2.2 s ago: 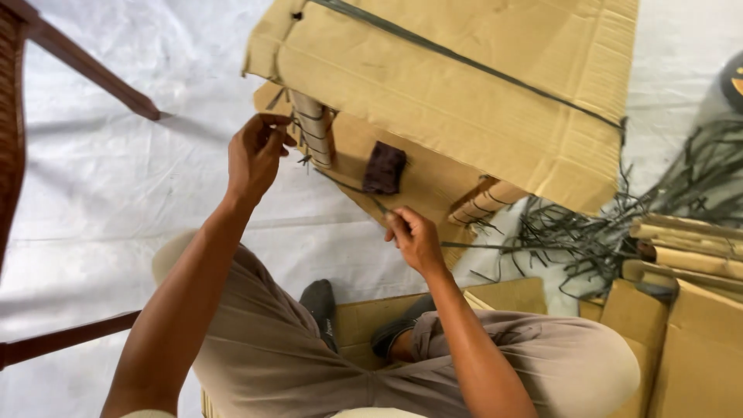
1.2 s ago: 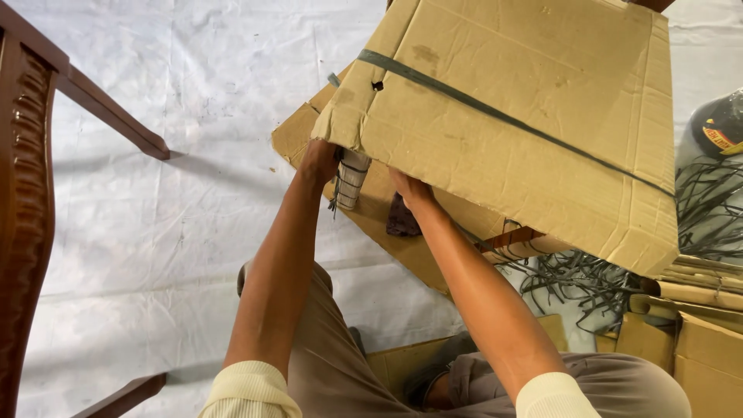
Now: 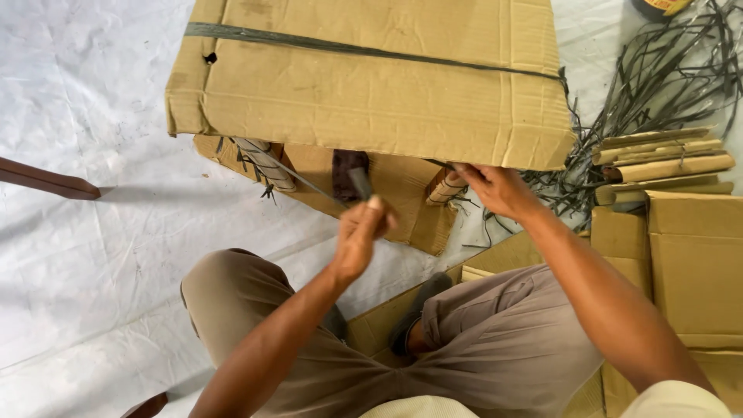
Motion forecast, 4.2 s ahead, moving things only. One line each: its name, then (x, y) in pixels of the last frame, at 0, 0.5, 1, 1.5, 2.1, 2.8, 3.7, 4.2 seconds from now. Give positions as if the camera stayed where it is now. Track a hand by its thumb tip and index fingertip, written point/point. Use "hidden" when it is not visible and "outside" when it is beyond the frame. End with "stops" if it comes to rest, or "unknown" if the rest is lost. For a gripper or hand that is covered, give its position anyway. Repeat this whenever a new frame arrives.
dark gray plastic twine strand: (311, 186) (363, 197) (367, 205) (336, 181) (323, 193) (311, 205) (172, 59) outside
left hand: (372, 200)/(390, 224) (399, 175)/(415, 185) (443, 193)/(447, 194) (410, 155)/(404, 155) (429, 166)/(424, 156) (378, 190)/(379, 177) (73, 18)/(90, 12) unknown
right hand: (459, 170)/(452, 163) (441, 209)/(443, 214) (453, 197)/(458, 204) (511, 183)/(515, 177) (511, 146)/(495, 136) (548, 121)/(529, 124) (541, 70)/(534, 66) (579, 62)/(566, 67)

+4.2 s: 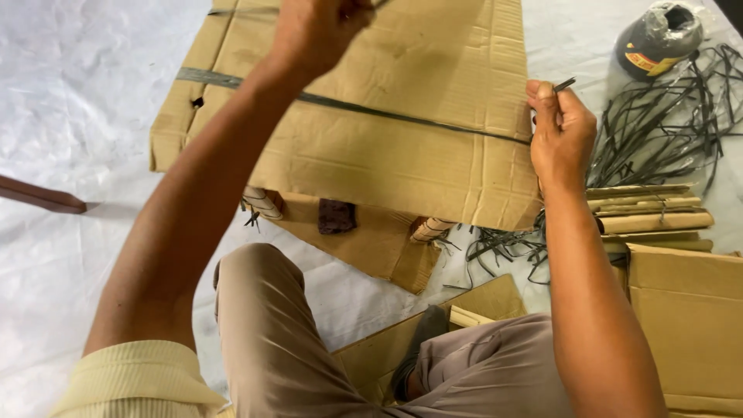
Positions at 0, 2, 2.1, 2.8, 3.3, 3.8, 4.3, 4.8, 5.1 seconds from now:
dark gray plastic twine strand: (253, 12) hidden hidden outside outside outside outside outside outside
right hand: (539, 87)/(529, 91) (498, 106)/(490, 103) (499, 101)/(490, 98) (545, 17)/(534, 22) outside (509, 12)/(494, 19) outside outside outside

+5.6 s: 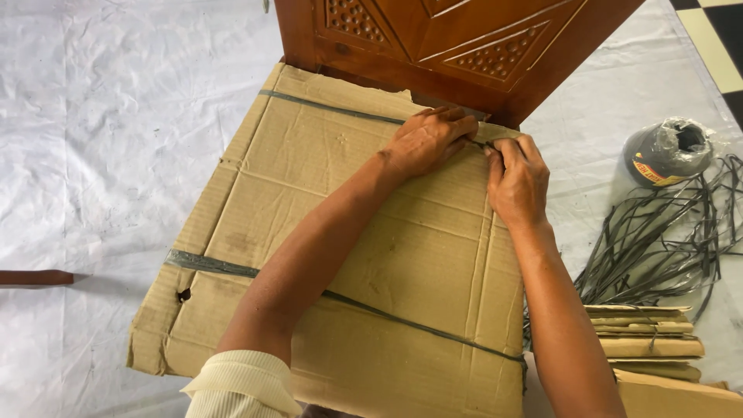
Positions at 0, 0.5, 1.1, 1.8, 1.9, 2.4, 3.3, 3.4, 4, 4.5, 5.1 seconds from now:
dark gray plastic twine strand: (354, 114) (381, 121) (376, 117) (377, 119) (377, 116) (388, 108) (403, 101) (407, 101) (392, 101) (385, 96) (386, 104)
left hand: (466, 143)/(468, 133) (298, 100)/(301, 94) (256, 92)/(266, 88) (273, 100)/(273, 94) (275, 97)/(276, 89) (275, 83)/(276, 84) (294, 65)/(280, 71) (332, 80)/(323, 80) (489, 127)/(492, 124) (505, 131)/(500, 127) (505, 148)/(506, 148)
right hand: (490, 149)/(493, 148) (489, 154)/(489, 154) (485, 154)/(486, 155) (485, 155)/(487, 156) (486, 155)/(487, 155) (498, 150)/(501, 147) (517, 130)/(523, 133) (518, 129)/(523, 134) (524, 132)/(522, 134) (534, 152)/(526, 150) (521, 161)/(522, 157)

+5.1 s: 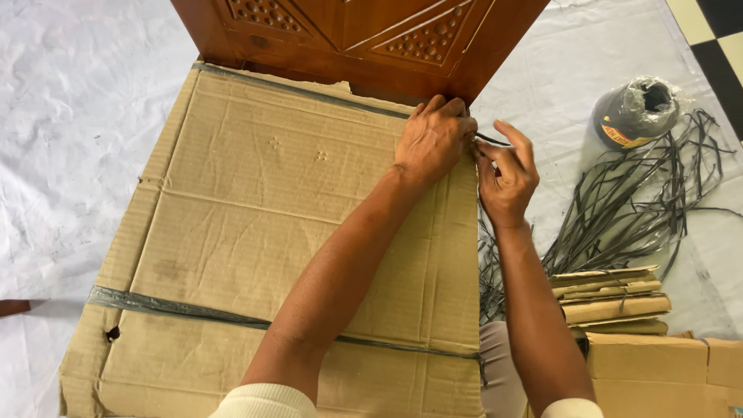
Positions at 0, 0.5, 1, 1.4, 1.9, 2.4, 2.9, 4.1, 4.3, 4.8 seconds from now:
left hand: (467, 136)/(467, 135) (466, 140)/(464, 134) (465, 131)/(465, 126) (471, 127)/(472, 128) (474, 130)/(476, 126) (477, 141)/(477, 136) (482, 133)/(478, 133) (472, 129)/(476, 118) (474, 134)/(477, 123) (474, 142)/(475, 133)
right hand: (483, 149)/(483, 144) (482, 133)/(480, 130) (480, 132)/(477, 133) (480, 138)/(473, 143) (489, 138)/(480, 142) (494, 138)/(484, 139) (481, 147)/(480, 141) (477, 143)/(469, 147) (484, 139)/(474, 148) (487, 137)/(478, 148)

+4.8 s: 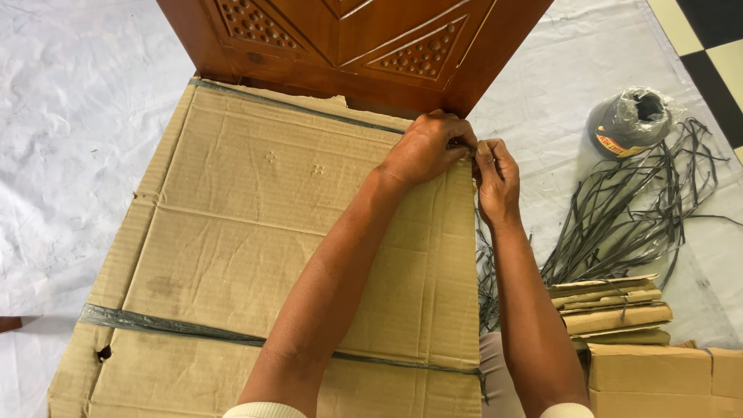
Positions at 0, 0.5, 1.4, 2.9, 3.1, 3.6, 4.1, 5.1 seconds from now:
right hand: (481, 145)/(473, 157) (489, 142)/(474, 143) (477, 163)/(472, 167) (473, 155)/(467, 163) (475, 151)/(468, 158) (485, 150)/(485, 143) (480, 146)/(498, 141) (476, 151)/(469, 149)

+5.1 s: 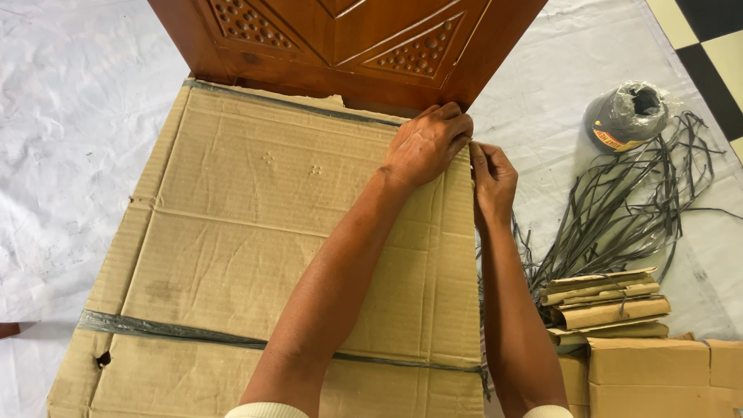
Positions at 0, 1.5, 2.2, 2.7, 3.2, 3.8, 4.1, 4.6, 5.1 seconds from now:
right hand: (475, 148)/(467, 147) (474, 149)/(477, 151) (484, 157)/(474, 142) (484, 147)/(477, 145) (482, 149)/(478, 154) (467, 156)/(454, 155) (476, 149)/(454, 137) (478, 139)/(456, 136) (469, 138)/(450, 133)

